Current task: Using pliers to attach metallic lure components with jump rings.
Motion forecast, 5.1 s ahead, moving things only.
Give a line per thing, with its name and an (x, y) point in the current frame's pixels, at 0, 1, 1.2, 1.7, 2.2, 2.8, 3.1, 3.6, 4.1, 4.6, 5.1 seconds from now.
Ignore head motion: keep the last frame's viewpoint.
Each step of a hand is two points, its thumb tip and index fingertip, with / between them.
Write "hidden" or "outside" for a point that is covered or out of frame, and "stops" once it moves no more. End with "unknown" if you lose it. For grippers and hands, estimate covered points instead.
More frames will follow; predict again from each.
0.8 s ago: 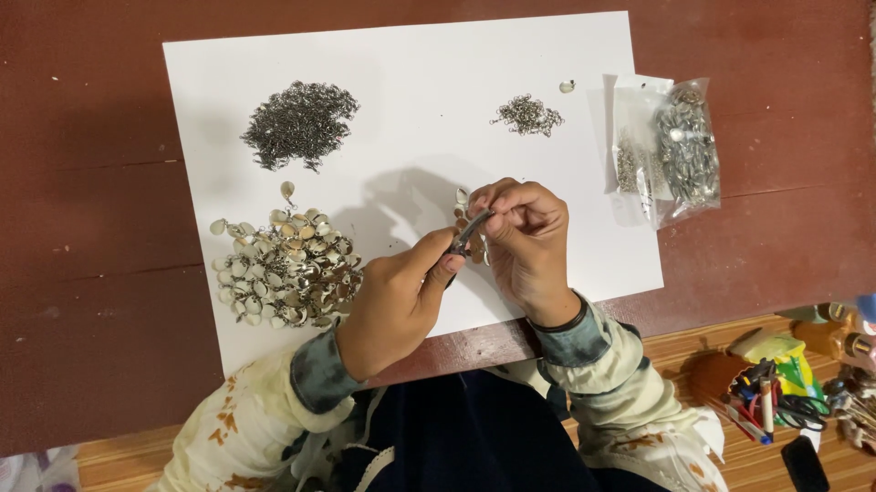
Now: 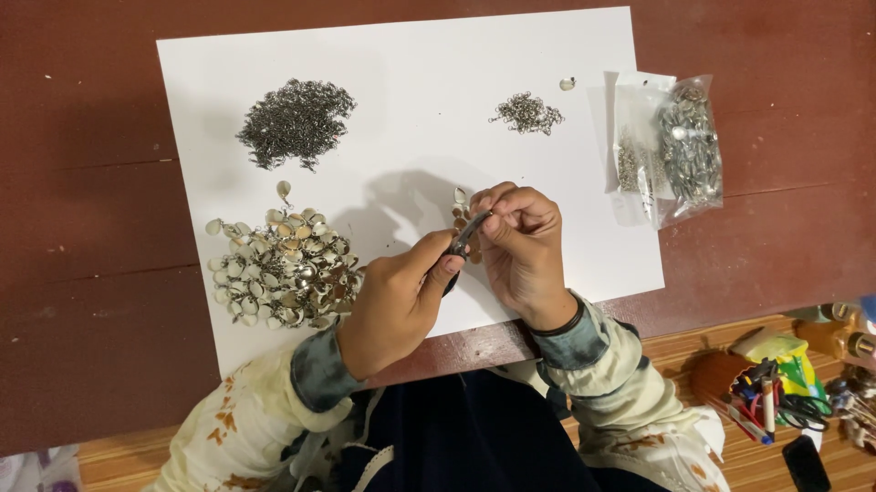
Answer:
black-handled pliers: (457, 245) (457, 248) (455, 246) (433, 230) (435, 235) (444, 239) (442, 238) (442, 247) (447, 257) (448, 260) (446, 277)
silver lure blade with ring: hidden hidden hidden hidden (478, 235) (499, 214) (494, 211) (493, 218) (492, 222) (495, 226) (499, 234)
left hand: (457, 257)/(469, 241) (457, 253)/(463, 264) (455, 251)/(463, 265) (434, 229)/(445, 246) (435, 233)/(446, 251) (443, 238)/(452, 256) (442, 236)/(452, 257) (443, 247)/(454, 270) (448, 259)/(455, 282) (447, 260)/(452, 290) (449, 276)/(455, 305)
right hand: (484, 215)/(500, 215) (481, 216)/(495, 214) (478, 216)/(492, 210) (481, 252)/(485, 225) (487, 238)/(481, 234) (501, 221)/(499, 210) (501, 207)/(503, 202) (498, 211)/(503, 223) (499, 216)/(504, 234) (502, 218)/(508, 240) (512, 218)/(510, 250)

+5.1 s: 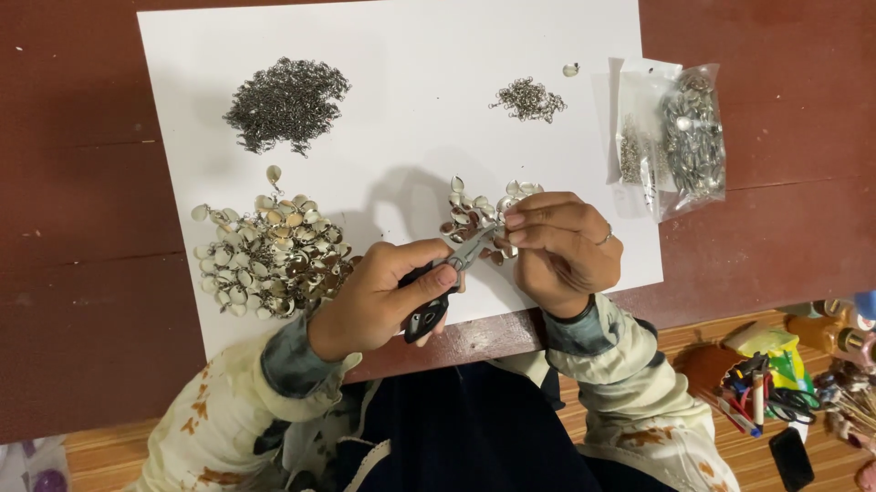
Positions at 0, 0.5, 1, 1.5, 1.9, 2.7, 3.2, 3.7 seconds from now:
black-handled pliers: (446, 269) (442, 235) (448, 229) (428, 228) (423, 232) (425, 229) (433, 225) (413, 245)
silver lure blade with ring: (502, 225) (488, 201) (491, 208) (472, 209) (465, 206) (469, 204) (477, 202) (436, 234)
left hand: (450, 268)/(455, 299) (440, 241)/(443, 252) (402, 233)/(429, 216) (381, 236)/(408, 219) (406, 244)/(402, 241) (417, 242)/(406, 243) (401, 233)/(409, 221) (434, 248)/(420, 239)
right hand: (516, 210)/(513, 243) (487, 195)/(492, 191) (492, 193)/(495, 187) (473, 198)/(470, 201) (468, 200)/(461, 202) (470, 200)/(465, 202) (478, 198)/(468, 194) (439, 234)/(437, 229)

